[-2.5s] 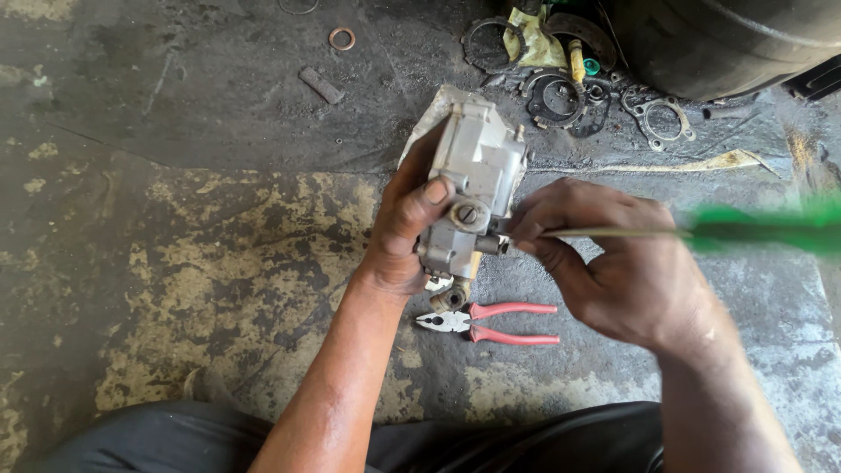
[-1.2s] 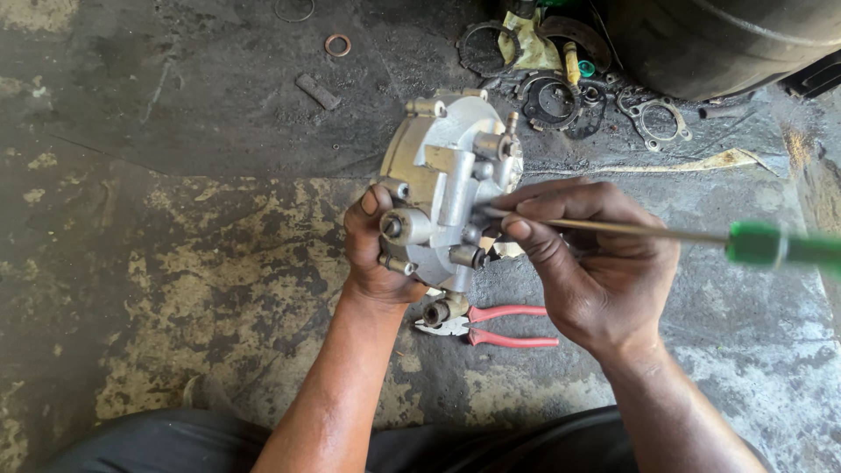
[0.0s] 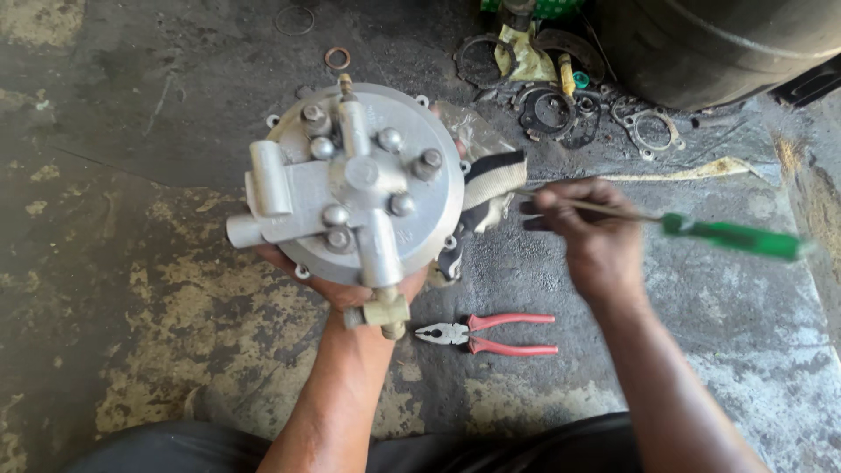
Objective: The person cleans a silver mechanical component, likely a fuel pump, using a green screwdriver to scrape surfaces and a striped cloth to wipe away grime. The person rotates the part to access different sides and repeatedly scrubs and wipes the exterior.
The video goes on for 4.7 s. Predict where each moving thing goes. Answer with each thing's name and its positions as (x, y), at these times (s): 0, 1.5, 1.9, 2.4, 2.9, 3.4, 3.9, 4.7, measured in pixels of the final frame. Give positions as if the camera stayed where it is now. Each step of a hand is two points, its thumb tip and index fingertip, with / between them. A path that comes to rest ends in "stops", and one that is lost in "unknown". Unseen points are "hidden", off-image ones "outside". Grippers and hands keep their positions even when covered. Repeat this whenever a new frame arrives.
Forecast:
silver round pump housing: (357, 188) (467, 228) (450, 214) (439, 213) (472, 222) (475, 230) (439, 211) (431, 207)
green-handled screwdriver: (657, 221) (697, 261) (704, 227) (734, 227) (706, 289) (711, 205) (698, 209) (758, 192)
left hand: (289, 221)/(343, 157) (396, 221)/(452, 211) (379, 213)/(435, 189) (360, 220)/(418, 172) (423, 222)/(467, 158) (419, 221)/(481, 183) (346, 221)/(412, 166) (341, 223)/(404, 160)
right hand: (542, 202)/(544, 204) (541, 228)/(539, 222) (598, 199)/(596, 206) (608, 193)/(608, 198) (554, 227)/(563, 226) (574, 214)/(574, 218) (595, 206)/(594, 208) (639, 183)/(639, 188)

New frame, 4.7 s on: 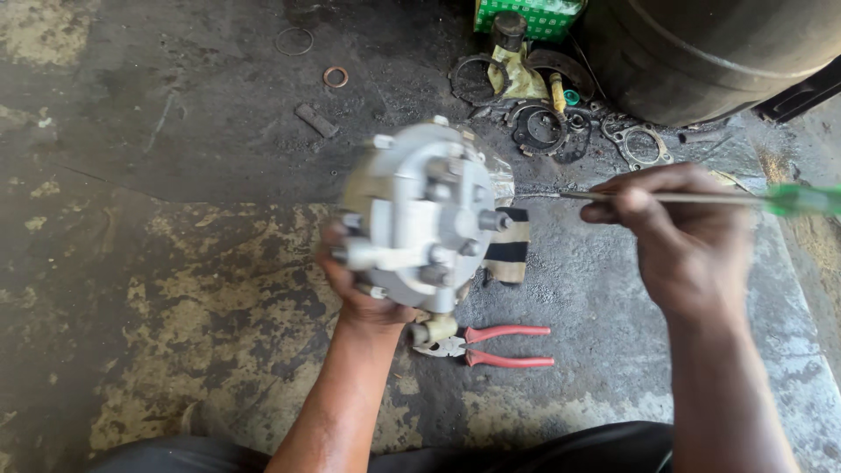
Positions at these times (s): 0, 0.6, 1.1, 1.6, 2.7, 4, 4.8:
silver round pump housing: (419, 218) (470, 233) (447, 230) (453, 235) hidden hidden hidden
green-handled screwdriver: (729, 198) (699, 293) (710, 271) (693, 256) (671, 222) (711, 258) (705, 173)
left hand: (330, 236)/(392, 172) (438, 253)/(468, 165) (361, 252)/(426, 197) (392, 249)/(442, 186) unknown
right hand: (618, 192)/(618, 196) (542, 236)/(553, 236) (559, 247)/(559, 250) (545, 238)/(542, 237) (593, 210)/(581, 211) (572, 232)/(573, 230) (584, 254)/(581, 236)

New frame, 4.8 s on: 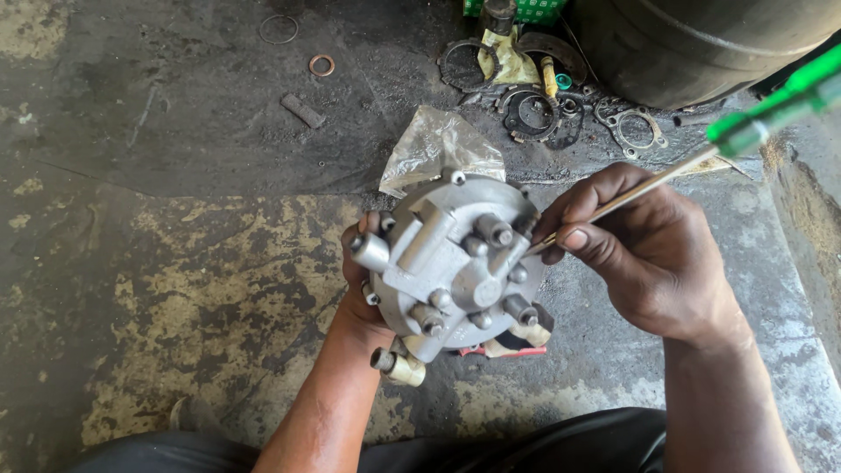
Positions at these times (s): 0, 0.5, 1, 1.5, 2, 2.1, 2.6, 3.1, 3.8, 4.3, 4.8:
silver round pump housing: hidden hidden hidden hidden hidden hidden hidden (436, 238) (429, 212) (410, 204) (413, 203)
green-handled screwdriver: (694, 160) (685, 163) (693, 269) (694, 254) (705, 229) (704, 241) (677, 228) (655, 232) (678, 274) (614, 350) (589, 349)
right hand: (573, 245)/(570, 226) (571, 245)/(568, 229) (556, 244)/(574, 244) (560, 244)/(569, 241) (573, 248)/(591, 235) (568, 252)/(582, 237) (525, 273)/(545, 252) (519, 275)/(541, 257) (553, 244)/(574, 242) (488, 263)/(517, 276) (483, 260)/(516, 268)

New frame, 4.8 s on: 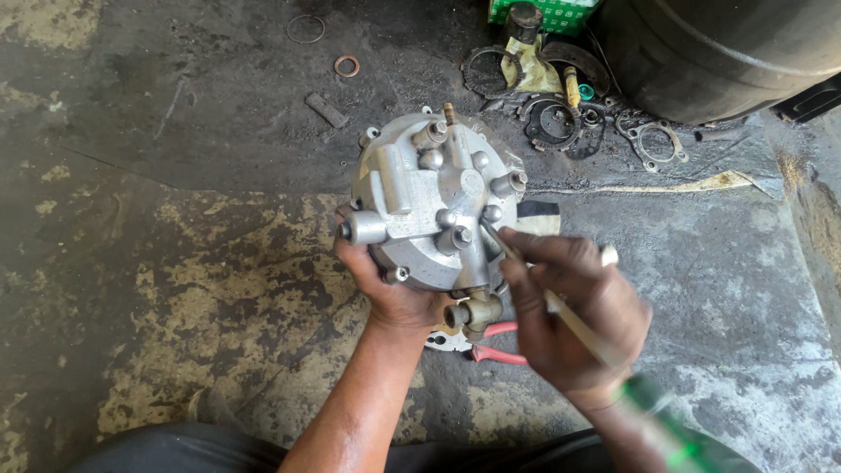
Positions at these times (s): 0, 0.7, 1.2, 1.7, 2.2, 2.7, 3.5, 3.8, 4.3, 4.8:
silver round pump housing: (434, 205) (430, 204) (425, 210) (417, 204) (411, 203) (414, 196) (449, 212) (457, 224) (407, 209) (446, 224)
green-handled screwdriver: (611, 360) (587, 372) (584, 373) (729, 255) (544, 253) (515, 303) stops
black and cream striped cloth: (536, 221) (536, 221) (536, 221) (536, 221) (536, 221) (545, 228) (511, 209) (517, 214) (492, 262) (535, 216)
left hand: (338, 221)/(416, 175) (355, 224)/(406, 178) (373, 226)/(395, 179) (410, 255)/(343, 179) (427, 260)/(333, 216) (354, 198)/(414, 165) (426, 224)/(431, 151) (431, 228)/(441, 161) (330, 217)/(397, 170) (381, 212)/(443, 187)
right hand: (506, 265)/(540, 274) (497, 259)/(539, 275) (496, 264)/(533, 281) (620, 204)/(632, 219) (541, 288)/(548, 280) (567, 214)/(548, 216) (510, 237)/(495, 246) (507, 244)/(504, 240) (502, 260)/(496, 266) (498, 266)/(503, 243)

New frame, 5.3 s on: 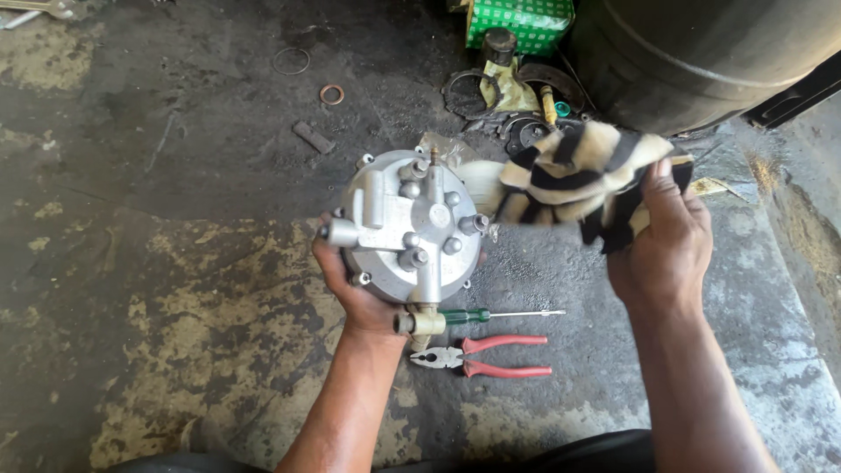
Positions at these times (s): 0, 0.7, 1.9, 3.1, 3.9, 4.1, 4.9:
silver round pump housing: (410, 229) (406, 230) (421, 234) (460, 257) (414, 238) (410, 240) (431, 250)
black and cream striped cloth: (585, 181) (479, 290) (502, 253) (468, 332) (588, 209) (489, 258) (495, 250)
left hand: (317, 227)/(385, 187) (326, 229)/(399, 192) (337, 216)/(416, 204) (443, 276)/(458, 184) (316, 230)/(388, 210) (329, 226)/(402, 209) (359, 231)/(431, 212)
right hand: (659, 167)/(622, 163) (488, 265)/(484, 250) (516, 247)/(503, 242) (482, 265)/(477, 255) (595, 205)/(575, 179) (482, 265)/(482, 235) (469, 272)/(488, 243)

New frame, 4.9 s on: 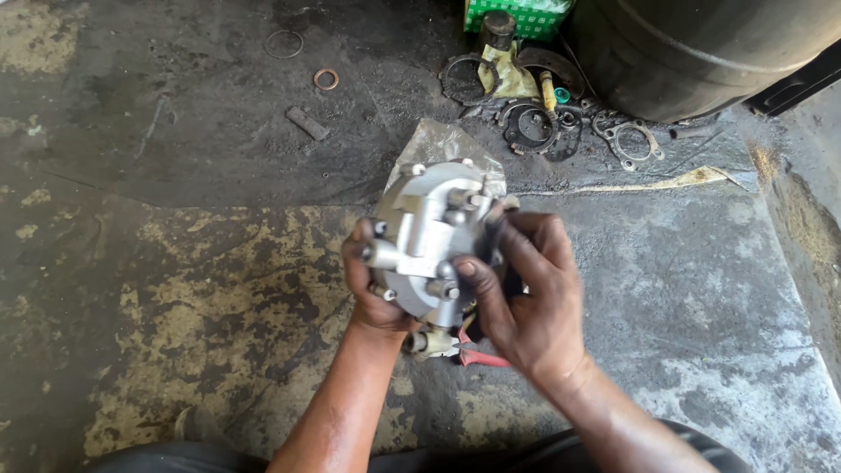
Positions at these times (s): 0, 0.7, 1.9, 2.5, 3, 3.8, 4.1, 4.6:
silver round pump housing: (431, 243) (440, 258) (427, 242) (426, 240) (436, 235) (434, 245) (429, 247) (396, 237)
black and cream striped cloth: (497, 243) (523, 249) (492, 253) (486, 245) (481, 226) (485, 257) (468, 258) (445, 292)
left hand: (358, 223)/(430, 204) (364, 221)/(435, 209) (366, 205)/(435, 191) (369, 194)/(438, 189) (398, 201)/(450, 201) (401, 212)/(443, 203) (396, 214)/(441, 207) (335, 222)/(398, 187)
right hand: (469, 265)/(489, 235) (518, 223)/(520, 210) (507, 248)/(489, 247) (487, 270)/(480, 277) (499, 234)/(496, 207) (483, 273)/(493, 219) (479, 250)/(473, 220) (451, 309)/(439, 270)

